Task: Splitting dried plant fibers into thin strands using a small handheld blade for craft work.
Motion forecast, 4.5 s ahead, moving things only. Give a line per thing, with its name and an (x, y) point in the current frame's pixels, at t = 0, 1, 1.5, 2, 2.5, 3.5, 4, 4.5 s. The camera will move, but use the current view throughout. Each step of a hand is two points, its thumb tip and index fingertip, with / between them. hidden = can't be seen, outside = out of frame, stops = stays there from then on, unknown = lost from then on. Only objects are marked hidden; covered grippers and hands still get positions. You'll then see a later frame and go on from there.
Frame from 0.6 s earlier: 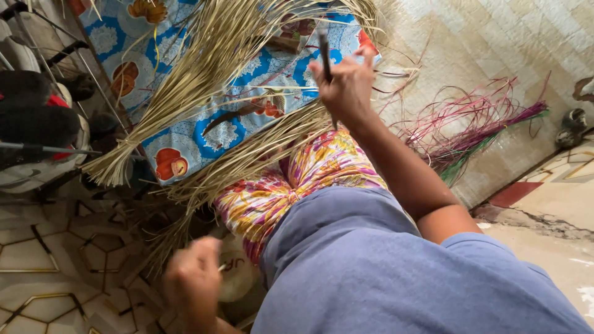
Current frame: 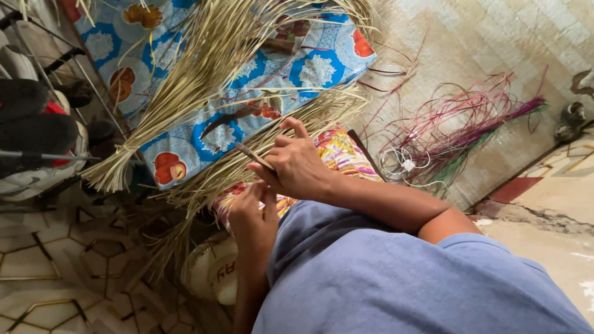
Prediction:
dark flat handheld blade: (257, 159) (306, 90) (296, 218) (379, 56) (263, 177) (251, 159) (246, 163) (293, 65)
thin dried fiber strand: (261, 180) (269, 192) (274, 199) (270, 195) (266, 192) (259, 181) (258, 182) hidden
left hand: (273, 188)/(271, 188) (264, 240)/(270, 249) (280, 213)/(276, 221) (266, 249)/(269, 258) (273, 198)/(275, 203) (270, 190)/(265, 182) (270, 191)/(270, 198) (273, 235)/(277, 246)
right hand: (250, 166)/(272, 172) (288, 95)/(304, 103) (279, 219)/(281, 206) (358, 45)/(351, 71) (253, 189)/(274, 187) (243, 164)/(265, 167) (241, 168)/(266, 170) (283, 72)/(306, 95)

